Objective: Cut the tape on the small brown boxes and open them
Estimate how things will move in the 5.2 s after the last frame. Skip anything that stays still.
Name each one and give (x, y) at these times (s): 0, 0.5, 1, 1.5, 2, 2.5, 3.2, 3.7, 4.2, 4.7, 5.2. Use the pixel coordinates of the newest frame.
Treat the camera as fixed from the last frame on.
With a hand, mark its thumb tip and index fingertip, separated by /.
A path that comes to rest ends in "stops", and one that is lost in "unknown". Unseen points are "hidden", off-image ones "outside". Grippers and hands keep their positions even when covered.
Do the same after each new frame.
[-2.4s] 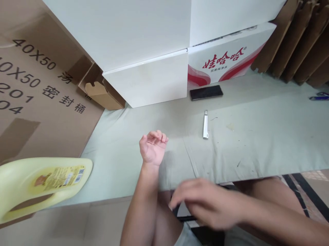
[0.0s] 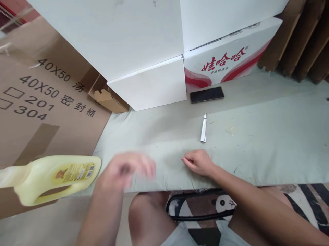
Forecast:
small brown cardboard box: (108, 96) (111, 98) (108, 109) (125, 124) (161, 132) (171, 130) (172, 128) (173, 130) (173, 134) stops
right hand: (183, 159)/(193, 164) (183, 160)/(192, 164) (182, 159)/(190, 165) (182, 159)/(190, 166) (186, 162)/(198, 168) (200, 127)/(198, 120) (199, 132)/(198, 117) (199, 135)/(193, 134) (198, 141)/(194, 131) (198, 140)/(197, 125) (198, 140)/(193, 131)

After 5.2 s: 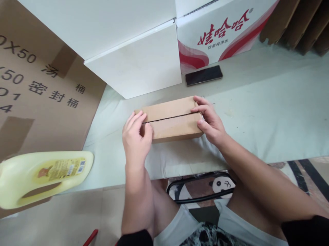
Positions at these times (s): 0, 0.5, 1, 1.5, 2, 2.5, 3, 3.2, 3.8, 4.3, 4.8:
small brown cardboard box: (170, 120) (169, 120) (156, 107) (167, 107) (178, 114) (166, 120) (167, 121) (168, 120) (168, 120) (178, 120) (193, 125)
white utility knife: (202, 113) (202, 113) (202, 113) (202, 113) (202, 113) (202, 113) (202, 113) (202, 111) (200, 115) (245, 103) (239, 118)
left hand: (148, 124)/(147, 115) (171, 137)/(154, 113) (146, 128)/(127, 108) (145, 117)/(161, 116) (161, 122)/(166, 122) (150, 123)/(149, 114) (156, 127)/(155, 117) (156, 128)/(155, 117) (156, 128)/(155, 117) (166, 136)/(166, 114) (182, 142)/(183, 121)
right hand: (195, 122)/(190, 113) (199, 122)/(190, 110) (188, 122)/(184, 107) (185, 143)/(176, 114) (182, 150)/(167, 137) (179, 154)/(166, 150) (195, 126)/(193, 120) (197, 128)/(196, 122) (203, 119)/(196, 115) (236, 96)/(238, 102) (224, 112)/(224, 118)

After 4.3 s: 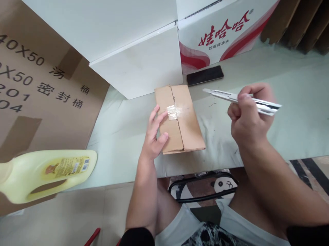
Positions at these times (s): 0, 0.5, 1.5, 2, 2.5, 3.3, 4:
small brown cardboard box: (179, 119) (194, 123) stops
white utility knife: (244, 101) (242, 114) (234, 119) (234, 119) (232, 119) (238, 119) (231, 119)
left hand: (167, 134)/(168, 114) (183, 140)/(184, 119) stops
right hand: (236, 94)/(237, 101) (224, 110)/(224, 116) (215, 117)/(216, 123) (214, 118)/(216, 123) (214, 118)/(215, 124) (217, 116)/(215, 124) (211, 118)/(208, 123)

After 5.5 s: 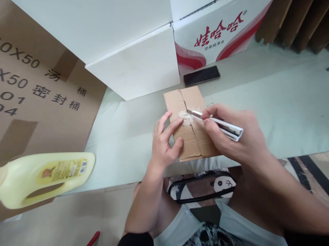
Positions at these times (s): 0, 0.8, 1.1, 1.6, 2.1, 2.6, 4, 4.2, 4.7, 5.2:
white utility knife: (216, 124) (216, 126) (215, 128) (213, 132) (214, 133) (216, 134) (218, 134) (220, 135) (224, 138) (225, 138)
left hand: (184, 138)/(182, 120) (185, 139)/(184, 121) (185, 139)/(185, 122) (185, 140)/(185, 123) (187, 141)/(187, 123) (187, 140)/(187, 123) (190, 141)/(190, 124) stops
right hand: (207, 122)/(204, 125) (204, 125)/(203, 126) (195, 122)/(198, 122) (198, 125)/(197, 122) (200, 126)/(198, 123) (200, 126)/(199, 125) (203, 127)/(202, 126) (204, 128)/(202, 128) (206, 129)/(204, 130) (207, 130)/(204, 131)

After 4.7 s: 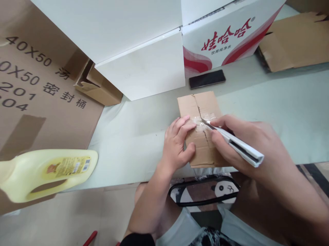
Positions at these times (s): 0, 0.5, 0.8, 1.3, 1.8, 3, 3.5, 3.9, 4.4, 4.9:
small brown cardboard box: (202, 129) (202, 129) (201, 129) (202, 129) (206, 129) (185, 127) (179, 126) (170, 105) (179, 112) (174, 111)
white utility knife: (232, 141) (233, 141) (229, 138) (242, 150) hidden (212, 111) (210, 114) (212, 124) hidden hidden
left hand: (196, 142)/(196, 126) (197, 143)/(196, 126) (197, 143)/(196, 126) (197, 143)/(196, 125) (195, 142)/(194, 125) (169, 136)/(164, 128) (144, 132)/(133, 120) (135, 123)/(138, 122) (147, 121)/(149, 118) (133, 123)/(143, 129)
right hand: (214, 131)/(211, 132) (215, 132)/(211, 133) (212, 131)/(209, 132) (219, 141)/(215, 146) unknown

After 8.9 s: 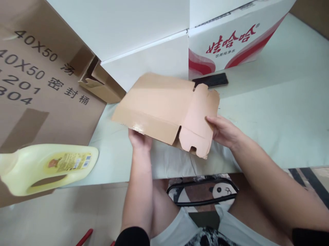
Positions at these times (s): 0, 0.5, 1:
small brown cardboard box: (169, 111) (166, 98) (176, 116)
left hand: (130, 119)/(142, 113) (142, 118)/(144, 115) (146, 118)/(146, 116)
right hand: (203, 117)/(199, 118) (196, 122)/(200, 122) (195, 138)/(191, 128)

